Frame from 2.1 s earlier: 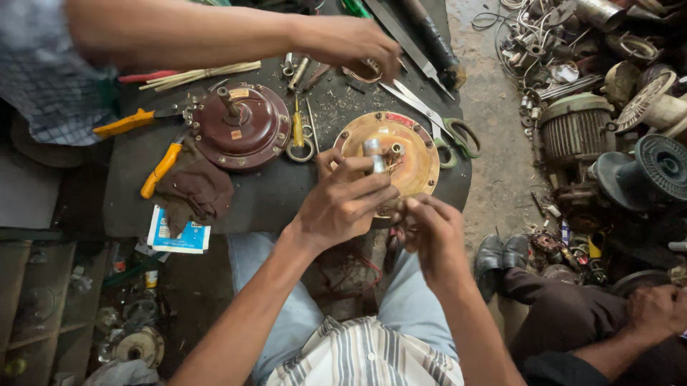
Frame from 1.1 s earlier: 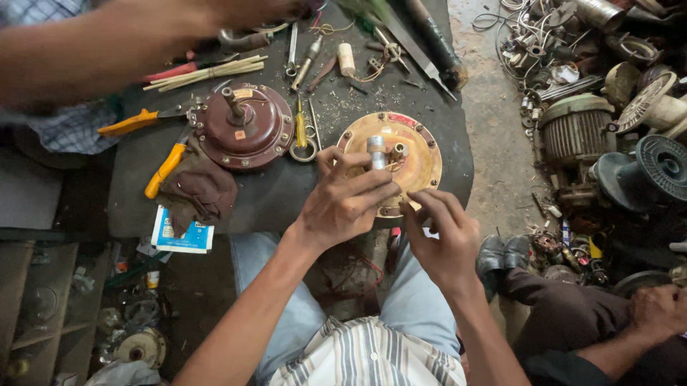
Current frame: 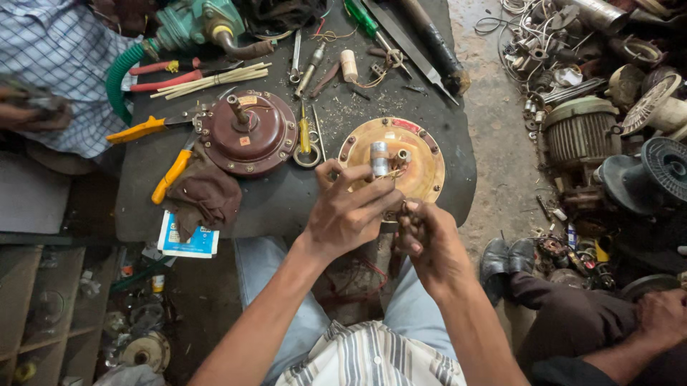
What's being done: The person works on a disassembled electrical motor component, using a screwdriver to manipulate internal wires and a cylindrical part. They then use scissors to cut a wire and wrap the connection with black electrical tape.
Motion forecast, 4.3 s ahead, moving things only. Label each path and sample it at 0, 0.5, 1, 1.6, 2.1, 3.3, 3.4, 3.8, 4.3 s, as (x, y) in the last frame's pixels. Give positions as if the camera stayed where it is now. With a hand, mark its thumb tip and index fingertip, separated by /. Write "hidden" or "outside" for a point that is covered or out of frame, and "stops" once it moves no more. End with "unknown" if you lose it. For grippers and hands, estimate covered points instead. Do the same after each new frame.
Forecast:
yellow tester screwdriver: (304, 132) (304, 132) (304, 132) (304, 132) (307, 110) (453, 244) (490, 213) (421, 210) (433, 215)
left hand: (389, 204)/(398, 194) (382, 204)/(397, 194) (387, 205)/(391, 192) (336, 180)/(341, 162) (315, 141)/(312, 141) (416, 265)/(417, 242) (402, 232)/(405, 208) (394, 203)/(402, 184) (401, 213)/(405, 202)
right hand: (410, 205)/(406, 205) (408, 207)/(414, 197) (403, 203)/(407, 198) (408, 202)/(404, 212) (431, 219)/(422, 219) (472, 223)/(446, 206) (466, 211)/(455, 198) (413, 205)/(418, 185) (415, 206)/(422, 199)

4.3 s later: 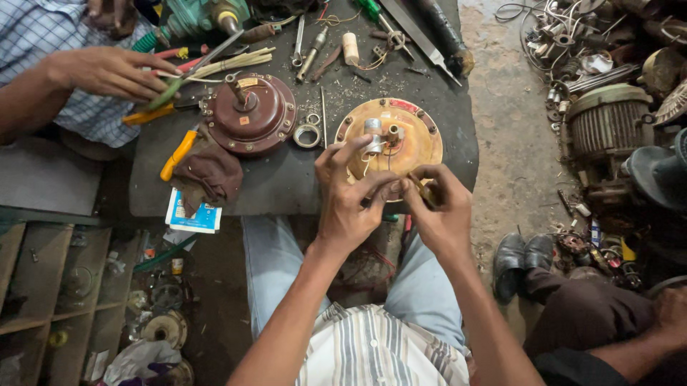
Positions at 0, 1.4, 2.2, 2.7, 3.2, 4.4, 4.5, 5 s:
yellow tester screwdriver: (425, 193) (418, 187) (429, 157) (404, 173) (435, 147) stops
silver cylindrical capacitor with wires: (372, 135) (372, 139) (383, 121) (383, 127) (382, 128) (386, 123) stops
left hand: (391, 189)/(394, 177) (387, 188)/(391, 176) (376, 169)/(377, 156) (379, 176)/(383, 160) (389, 170)/(384, 160) (396, 159)/(395, 147) stops
right hand: (407, 184)/(415, 178) (408, 183)/(412, 175) (414, 160)/(418, 145) (401, 171)/(400, 160) (421, 149)/(420, 129) (419, 150)/(414, 132) stops

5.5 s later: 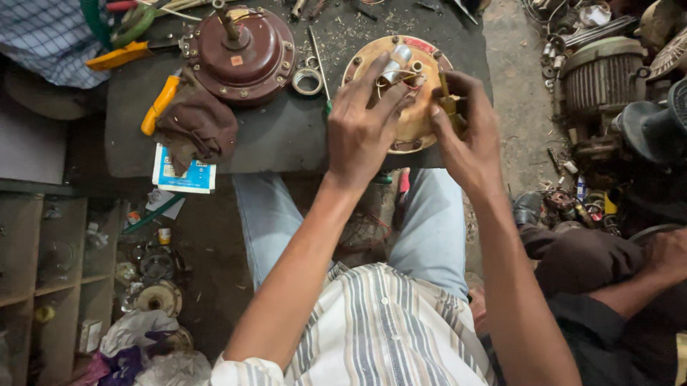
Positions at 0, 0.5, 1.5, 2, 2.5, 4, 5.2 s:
yellow tester screwdriver: (449, 104) (444, 103) (468, 117) (462, 102) (461, 102) (450, 107) (458, 108)
silver cylindrical capacitor with wires: (395, 64) (402, 75) (392, 62) (399, 48) (400, 47) (400, 54) (398, 56)
left hand: (400, 103)/(405, 84) (415, 100)/(408, 86) (411, 93)/(407, 85) (419, 94)/(407, 83) (420, 92)/(409, 82) (414, 95)/(406, 88) (415, 97)/(406, 89)
right hand: (434, 106)/(446, 75) (435, 109)/(438, 70) (456, 118)/(467, 88) (458, 110)/(464, 88) (459, 110)/(464, 89) (450, 113)/(457, 112) (452, 105)/(464, 104)

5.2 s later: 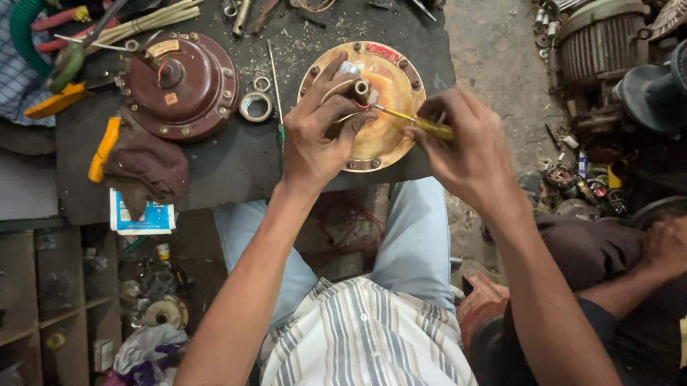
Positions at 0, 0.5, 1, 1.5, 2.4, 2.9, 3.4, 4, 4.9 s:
yellow tester screwdriver: (421, 123) (414, 115) (420, 131) (400, 129) (392, 116) (390, 113) (400, 117) (407, 109) (392, 121)
left hand: (372, 114)/(361, 107) (372, 113)/(362, 108) (371, 115)/(361, 106) (367, 116)/(359, 105) (368, 112)/(360, 103) (370, 111)/(361, 104) (372, 107)/(363, 101) (377, 110)/(364, 102) (340, 137)/(337, 110)
right hand: (412, 122)/(429, 117) (408, 122)/(426, 115) (415, 140)/(393, 115) (401, 144)/(393, 112) (409, 140)/(399, 119) (407, 136)/(402, 115) (403, 127)/(399, 108) (408, 124)/(399, 104) (374, 130)/(382, 115)

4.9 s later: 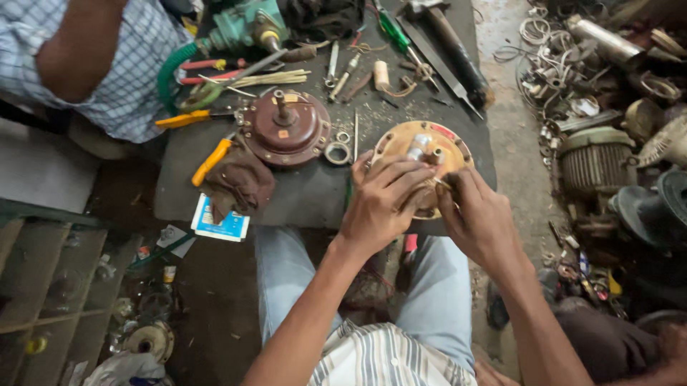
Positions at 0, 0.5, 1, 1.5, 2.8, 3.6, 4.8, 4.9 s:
yellow tester screwdriver: (449, 188) (373, 224) (350, 154) stops
roll of black electrical tape: (337, 153) (334, 159) (336, 242) (483, 208) (462, 183) (457, 186) (455, 193) (450, 194)
left hand: (418, 190)/(423, 169) (331, 172)/(334, 150) (315, 247)/(310, 192) (427, 177)/(434, 147) (446, 177)/(452, 158) (451, 176)/(453, 153) (451, 178)/(450, 168) (452, 176)/(452, 167)
right hand: (442, 191)/(450, 180) (367, 233)/(374, 199) (358, 237)/(338, 209) (463, 220)/(472, 204) (457, 199)/(468, 184) (449, 204)/(457, 190) (449, 213)/(460, 201) (446, 214)/(453, 204)

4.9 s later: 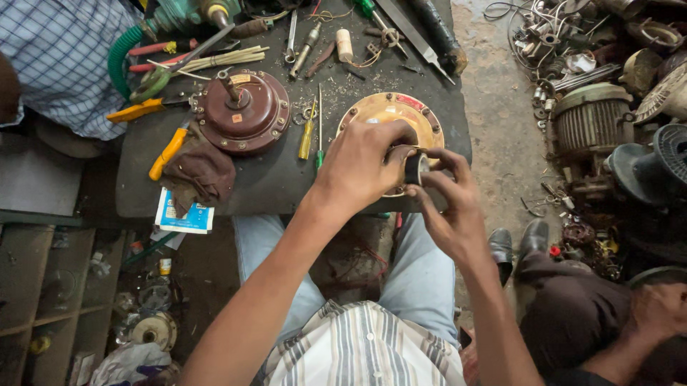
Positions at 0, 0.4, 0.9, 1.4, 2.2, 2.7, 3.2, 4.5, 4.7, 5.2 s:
roll of black electrical tape: (418, 169) (426, 167) (418, 162) (419, 162) (423, 164) (413, 173) (421, 159) (404, 172) (423, 142) (419, 146)
left hand: (410, 150)/(409, 140) (400, 163)/(413, 153) (386, 168)/(409, 136) (400, 157)/(406, 126) (409, 158)/(409, 142) (403, 153)/(405, 138) (386, 156)/(394, 128) (395, 153)/(402, 140) (389, 159)/(399, 143) (389, 155)/(395, 142)
right hand: (410, 191)/(418, 180) (426, 194)/(418, 185) (419, 184)/(418, 169) (418, 184)/(419, 167) (427, 186)/(426, 166) (417, 194)/(414, 180) (422, 193)/(425, 154) (410, 197)/(408, 171) (412, 181)/(420, 146) (409, 175)/(419, 157)

